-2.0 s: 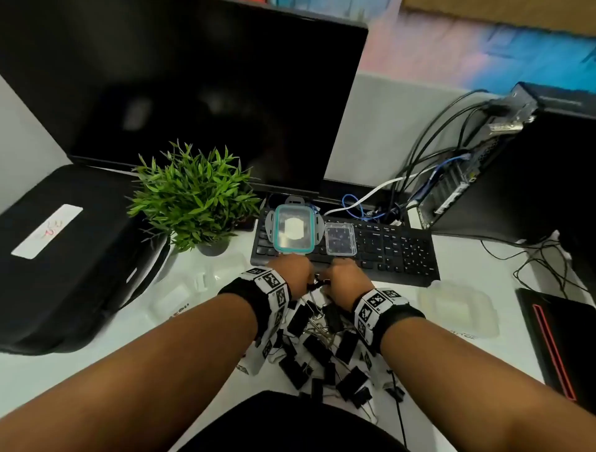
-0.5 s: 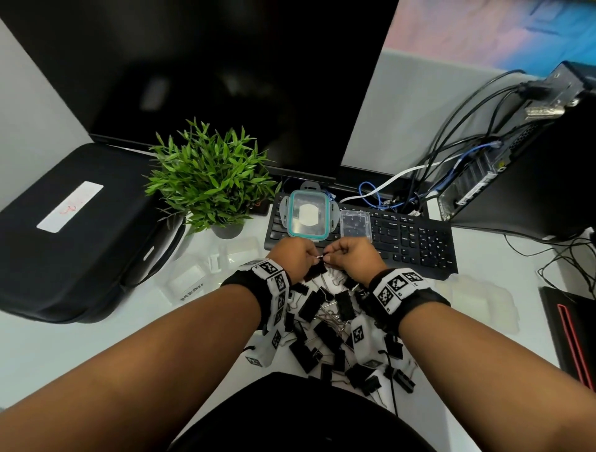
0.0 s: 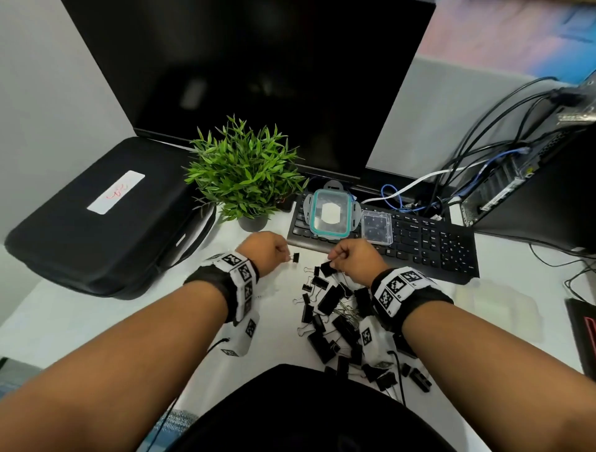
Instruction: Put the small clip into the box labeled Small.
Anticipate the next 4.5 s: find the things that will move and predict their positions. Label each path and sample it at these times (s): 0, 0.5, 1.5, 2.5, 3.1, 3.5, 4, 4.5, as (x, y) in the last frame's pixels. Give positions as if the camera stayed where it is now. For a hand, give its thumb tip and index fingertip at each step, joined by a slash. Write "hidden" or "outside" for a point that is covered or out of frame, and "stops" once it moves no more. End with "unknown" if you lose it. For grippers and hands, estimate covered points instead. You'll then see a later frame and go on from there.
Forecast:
small black binder clip: (295, 257) (264, 279) hidden hidden hidden hidden hidden hidden
small black binder clip: hidden hidden hidden (342, 248) (344, 256) (341, 257) (331, 267) (281, 276)
left hand: (287, 254)/(287, 257) (254, 275)/(257, 279) (274, 301)/(278, 261) (340, 251)/(339, 244) (341, 255)/(340, 254) (338, 250)/(336, 254) (327, 261)/(326, 260) (266, 273)/(273, 275)
right hand: (333, 262)/(330, 259) (350, 270)/(342, 274) (354, 261)/(349, 260) (349, 251)/(342, 247) (348, 261)/(350, 261) (343, 262)/(347, 265) (338, 270)/(340, 269) (313, 268)/(316, 260)

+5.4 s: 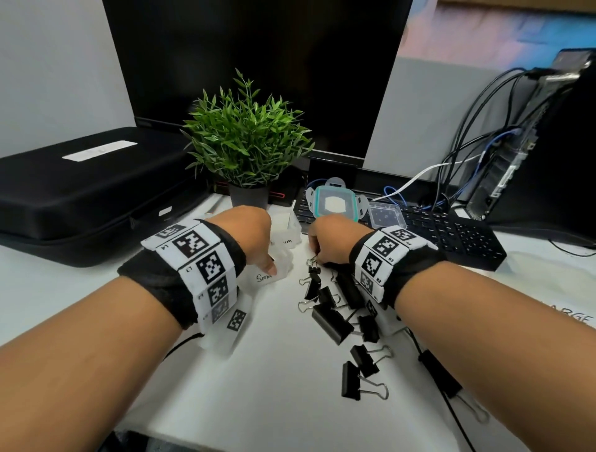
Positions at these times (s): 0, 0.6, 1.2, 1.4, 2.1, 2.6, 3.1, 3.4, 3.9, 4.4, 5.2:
small black binder clip: hidden (296, 236) (264, 247) (261, 254) hidden hidden hidden hidden hidden hidden hidden
small black binder clip: hidden hidden hidden hidden hidden (332, 246) (326, 258) (314, 252) (292, 243) hidden hidden
left hand: (278, 269)/(262, 240) (286, 232)/(289, 239) (248, 234)/(249, 238) (240, 234)/(245, 239) (290, 242)/(287, 240) (326, 245)/(323, 247) (318, 241)/(322, 248) (325, 247)/(331, 255) (280, 224)/(290, 234) (275, 238)/(266, 238) (353, 285)/(356, 255)
right hand: (318, 253)/(317, 246) (300, 236)/(299, 229) (319, 267)/(306, 260) (311, 268)/(302, 262) (317, 247)/(309, 249) (340, 252)/(333, 232) (355, 262)/(355, 253) (360, 264)/(355, 255) (373, 265)/(369, 257) (382, 266)/(378, 258) (478, 293)/(479, 287)

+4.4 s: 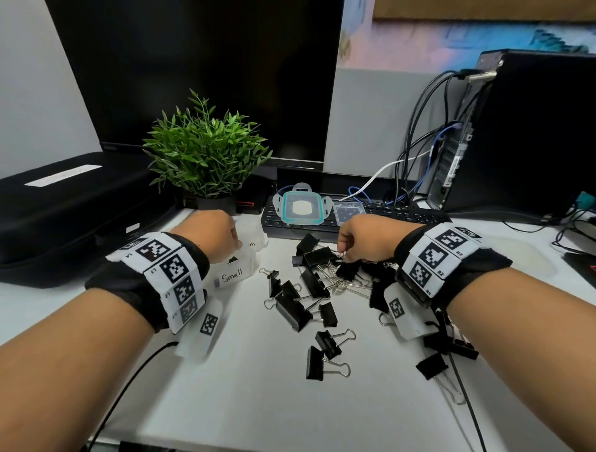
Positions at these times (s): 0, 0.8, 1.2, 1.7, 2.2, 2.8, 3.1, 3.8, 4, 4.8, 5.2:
pile of black binder clips: (326, 284) (326, 284) (326, 284) (404, 301) (391, 285) (391, 291) stops
left hand: (240, 241)/(232, 243) (315, 277)/(318, 249) (344, 298)/(354, 260) (305, 343)/(334, 274) (350, 326)/(347, 258) (351, 273)/(388, 267) (350, 274)/(376, 274) (351, 260)/(368, 262) stops
right hand: (344, 257)/(340, 250) (431, 272)/(433, 267) (419, 293)/(440, 292) (471, 357)/(486, 333) (398, 313)/(424, 307) (438, 259)/(431, 259) (432, 262)/(426, 264) (426, 262)/(432, 270) (413, 266)/(417, 269) (432, 249)/(424, 250) (405, 273)/(403, 271)

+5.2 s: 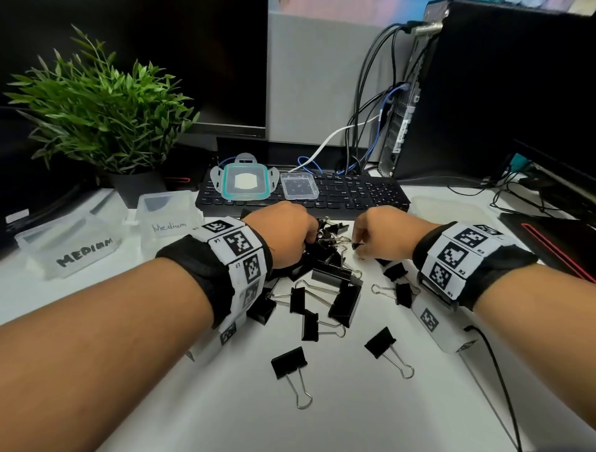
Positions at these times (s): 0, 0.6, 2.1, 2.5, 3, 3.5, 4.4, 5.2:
small black binder clip: hidden hidden hidden (344, 227) (320, 217) (223, 207) hidden hidden
clear box labeled Small: hidden hidden hidden hidden hidden hidden (186, 251) (247, 238)
left hand: (301, 238)/(314, 238) (301, 245)/(323, 231) (301, 243)/(320, 233) (307, 235)/(321, 230) (313, 216)/(313, 216) (204, 199)/(225, 200) (203, 261)/(197, 211) (267, 240)/(265, 213)
right hand: (356, 245)/(354, 243) (363, 241)/(359, 247) (376, 273)/(375, 260) (348, 238)/(346, 226) (324, 223)/(323, 214) (349, 240)/(344, 242) stops

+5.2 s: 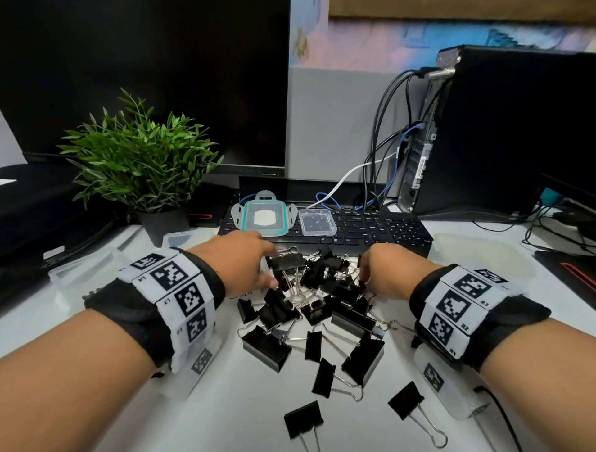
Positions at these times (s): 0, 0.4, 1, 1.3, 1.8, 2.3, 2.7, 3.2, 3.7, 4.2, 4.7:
small black binder clip: hidden hidden hidden hidden (355, 258) (320, 254) (319, 256) (243, 257) (245, 273) hidden hidden
clear box labeled Small: (264, 277) (257, 281) (246, 287) stops
left hand: (283, 279)/(282, 250) (289, 272)/(292, 260) (274, 254)/(286, 254) (277, 259)/(289, 261) (286, 262)/(295, 262) (307, 259)/(309, 259) (306, 259)/(309, 264) (218, 244)/(230, 240) (222, 256)/(232, 258) (256, 246)/(260, 251) (264, 252)/(263, 256)
right hand: (365, 278)/(363, 276) (375, 286)/(369, 281) (362, 279)/(367, 276) (363, 283)/(361, 281) (347, 262)/(346, 250) (321, 259)/(320, 256) (319, 262)/(319, 259) (355, 268)/(337, 269) (369, 278)/(362, 278) (355, 276)/(355, 282) (361, 282)/(359, 286)

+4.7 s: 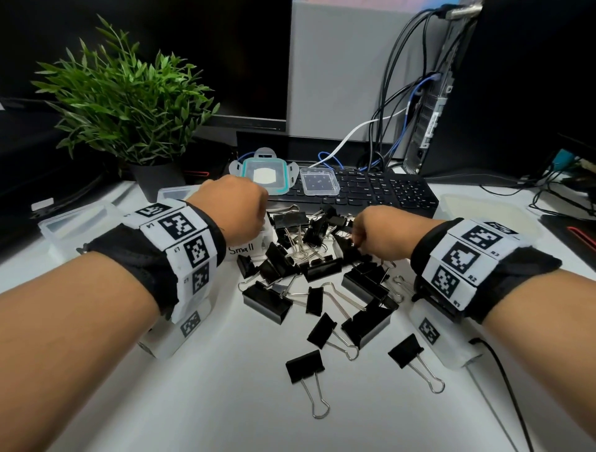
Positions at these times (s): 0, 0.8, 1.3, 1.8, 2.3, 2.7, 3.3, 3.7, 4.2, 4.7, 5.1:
small black binder clip: hidden hidden hidden (343, 230) (315, 221) (270, 210) hidden hidden hidden hidden hidden
small black binder clip: hidden hidden hidden hidden hidden hidden hidden hidden (329, 214) (320, 214) (313, 217)
left hand: (265, 208)/(263, 213) (268, 205)/(270, 209) (286, 211)/(285, 217) (294, 222)/(295, 222) (311, 227)/(309, 222) (256, 195)/(274, 196) (225, 209)/(239, 213) (255, 211)/(271, 221) (282, 217)/(290, 220) (298, 221)/(299, 219) (299, 216)/(300, 216)
right hand: (363, 241)/(361, 246) (341, 254)/(365, 252) (350, 243)/(358, 243) (349, 236)/(342, 231) (317, 235)/(321, 220) (337, 235)/(322, 232) (353, 247)/(334, 241) (346, 255)/(340, 252) (335, 213)/(333, 217) (325, 215)/(321, 218) (315, 221)/(314, 216)

